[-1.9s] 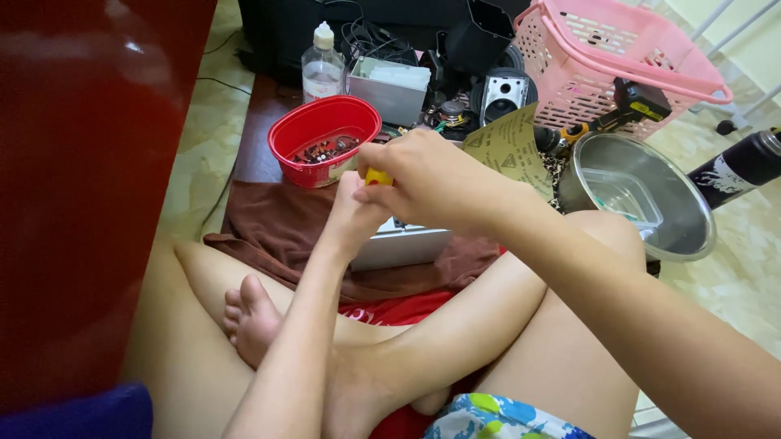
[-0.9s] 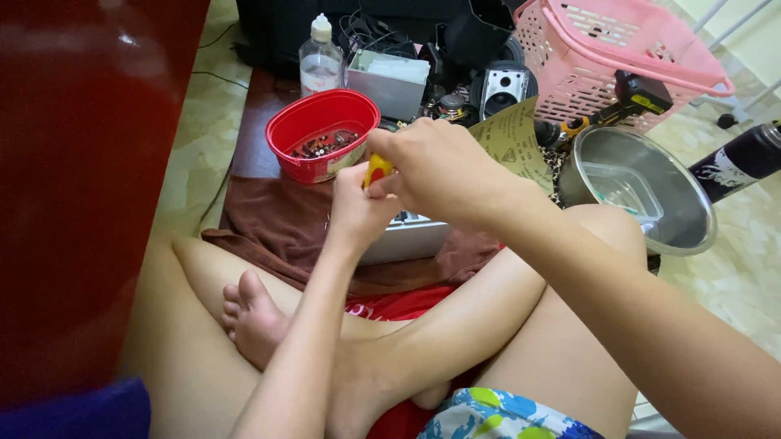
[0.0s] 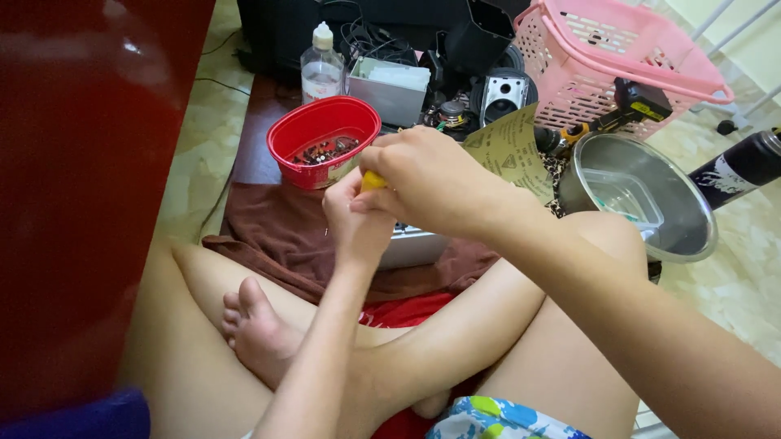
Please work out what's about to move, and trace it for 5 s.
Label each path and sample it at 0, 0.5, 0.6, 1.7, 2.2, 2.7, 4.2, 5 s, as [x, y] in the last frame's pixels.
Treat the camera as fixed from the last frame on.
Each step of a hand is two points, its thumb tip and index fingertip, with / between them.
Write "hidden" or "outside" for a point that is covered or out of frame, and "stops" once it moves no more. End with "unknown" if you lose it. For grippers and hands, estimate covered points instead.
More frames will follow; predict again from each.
yellow and red screwdriver: [372, 182] [378, 187] [377, 184] [375, 182] [374, 183] [374, 206] [549, 144] [529, 140]
small silver speaker box with wire terminals: [404, 244] [404, 244] [404, 244] [404, 244] [404, 244] [404, 244] [421, 213] [424, 219]
left hand: [396, 185]/[396, 185] [413, 203]/[401, 198] [407, 202]/[402, 199] [404, 197]/[398, 187] [391, 205]/[389, 202] [415, 243]/[371, 177] [403, 250]/[402, 200] [408, 256]/[400, 203]
right hand: [360, 209]/[367, 178] [383, 202]/[370, 173] [382, 202]/[378, 172] [364, 196]/[389, 172] [367, 197]/[376, 172] [360, 188]/[387, 173] [601, 149]/[587, 158] [569, 154]/[556, 165]

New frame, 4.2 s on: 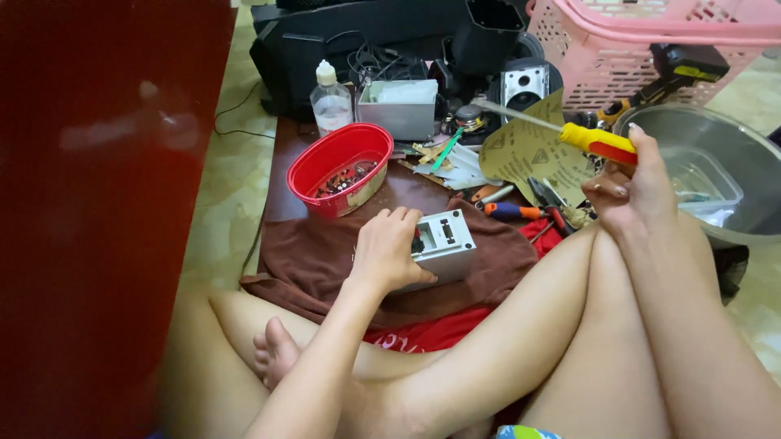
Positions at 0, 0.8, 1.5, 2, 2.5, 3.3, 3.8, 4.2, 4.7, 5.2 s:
yellow and red screwdriver: [574, 135] [548, 136] [530, 134] [572, 129] [571, 137] [530, 158] [585, 117] [610, 106] [487, 212] [475, 228]
small silver speaker box with wire terminals: [423, 249] [428, 252] [429, 246] [414, 251] [414, 251] [414, 251] [414, 251] [416, 256] [419, 256] [410, 261]
left hand: [428, 276]/[418, 224] [434, 282]/[416, 227] [432, 270]/[408, 224] [434, 287]/[407, 221] [475, 225]/[453, 226] [474, 230]/[451, 226] [475, 232]/[455, 217] [441, 284]/[414, 232] stops
right hand: [639, 131]/[623, 144] [599, 144]/[586, 159] [578, 155]/[560, 160] [618, 153]/[594, 156] [619, 156]/[597, 158] [594, 151]/[580, 158] [663, 114]/[628, 103] [567, 99]/[605, 92] [468, 256]/[456, 205] [453, 271]/[443, 217]

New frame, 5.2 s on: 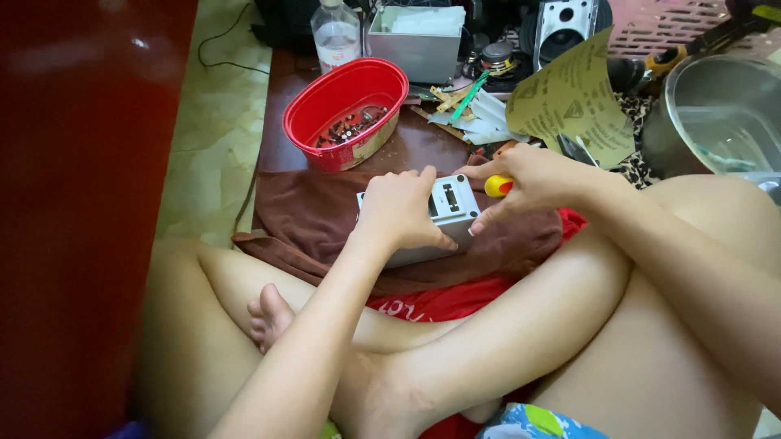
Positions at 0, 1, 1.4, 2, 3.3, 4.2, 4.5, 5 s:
yellow and red screwdriver: [498, 185] [502, 180] [506, 180] [526, 153] [576, 116] stops
left hand: [452, 246]/[424, 192] [330, 208]/[329, 203] [343, 205]/[346, 202] [348, 210]/[348, 207] [351, 218]/[364, 198] [359, 206]/[367, 196] stops
right hand: [469, 233]/[461, 171] [474, 231]/[467, 166] [481, 226]/[472, 170] [496, 205]/[497, 154] [643, 57]/[623, 62] [645, 56]/[624, 65] stops

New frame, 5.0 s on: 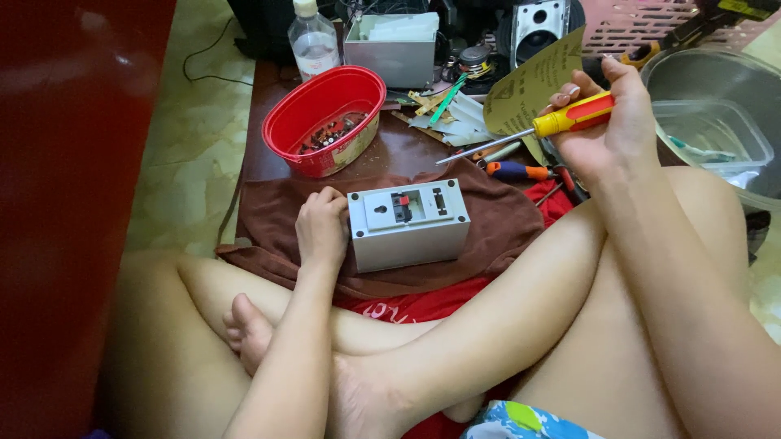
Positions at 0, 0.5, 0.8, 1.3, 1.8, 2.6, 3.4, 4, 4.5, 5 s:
yellow and red screwdriver: [547, 124] [553, 123] [566, 104] [541, 97] [534, 115] [534, 115] [536, 113] [545, 114] [551, 111] [550, 108]
small screw: hidden hidden hidden [412, 120] [441, 138] [417, 131] [417, 134] [430, 141] [440, 147] [439, 146]
left hand: [341, 213]/[346, 209] [344, 202]/[341, 200] [282, 145]/[300, 159] [413, 125]/[431, 135] [437, 148]/[440, 133] [421, 137]/[434, 139] [415, 133]/[430, 140] [429, 138]/[437, 147] [436, 145]/[443, 151] [436, 143]/[443, 152]
right hand: [613, 60]/[586, 74] [622, 64]/[598, 75] [647, 50]/[592, 73] [594, 54]/[553, 77] [573, 77]/[557, 92] [575, 80]/[562, 93] [579, 74]/[568, 89] [590, 73]/[576, 85] [596, 68]/[590, 75] [603, 53]/[593, 94]

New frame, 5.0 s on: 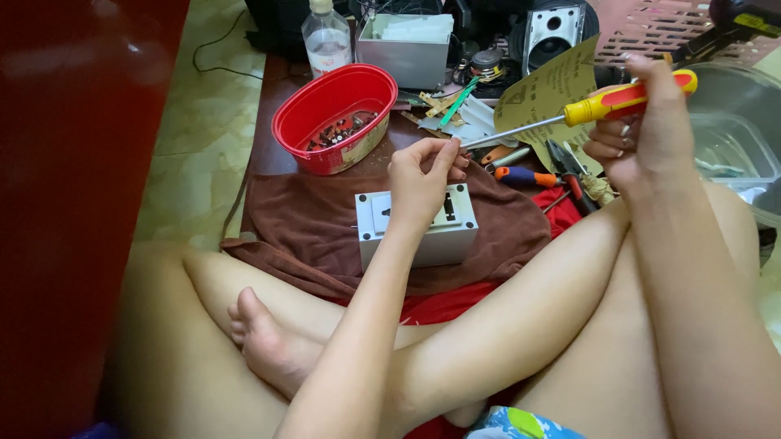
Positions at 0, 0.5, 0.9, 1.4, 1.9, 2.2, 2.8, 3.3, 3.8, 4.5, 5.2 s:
yellow and red screwdriver: [577, 113] [574, 113] [570, 110] [570, 103] [576, 101] [567, 118] [542, 125] [486, 144] [462, 148] [472, 148] [474, 147]
small screw: [459, 146] [458, 147] [458, 142] [451, 134] [467, 162] [476, 175] [474, 175] [448, 193] hidden hidden hidden
left hand: [456, 143]/[462, 152] [455, 142]/[462, 151] [456, 141]/[461, 144] [481, 160]/[415, 105] [399, 161]/[392, 170] [399, 162]/[393, 180] [398, 157]/[394, 183] [406, 159]/[403, 181] stops
right hand: [638, 60]/[623, 101] [641, 69]/[622, 85] [640, 66]/[622, 76] [646, 63]/[629, 71] [650, 28]/[642, 56] [621, 47]/[616, 68] [579, 57]/[584, 84] [482, 81]/[505, 103] [443, 105]/[469, 108] [457, 122]/[515, 116] [497, 143]/[478, 121]

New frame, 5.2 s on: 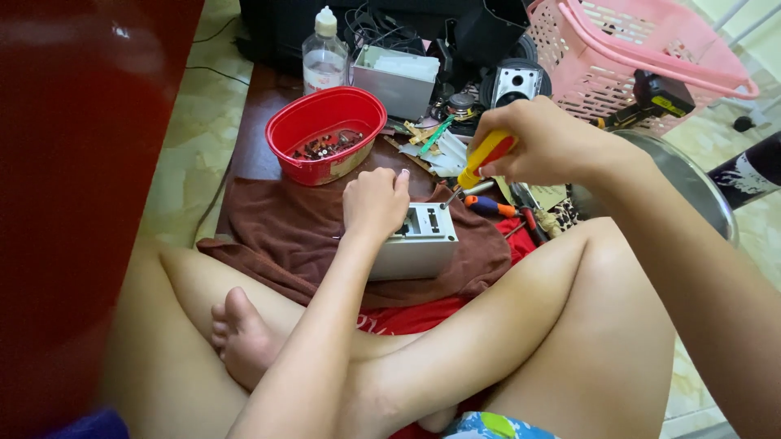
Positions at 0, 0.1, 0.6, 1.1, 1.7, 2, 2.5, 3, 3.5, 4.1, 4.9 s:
left hand: [406, 175]/[395, 192] [405, 176]/[395, 192] [475, 214]/[464, 181] [469, 193]/[462, 184] [464, 199]/[456, 188] [456, 201]/[454, 190] [458, 200]/[458, 190] [464, 201]/[458, 190] [458, 202]/[456, 189] [464, 197]/[456, 189] [462, 196]/[456, 188]
right hand: [491, 173]/[476, 153] [478, 173]/[493, 151] [459, 149]/[502, 154] [464, 148]/[501, 133] [458, 138]/[525, 137] [494, 150]/[483, 130] [478, 143]/[513, 136] [465, 128]/[518, 134] [488, 150]/[484, 133] [468, 136]/[502, 134] [476, 162]/[478, 140]

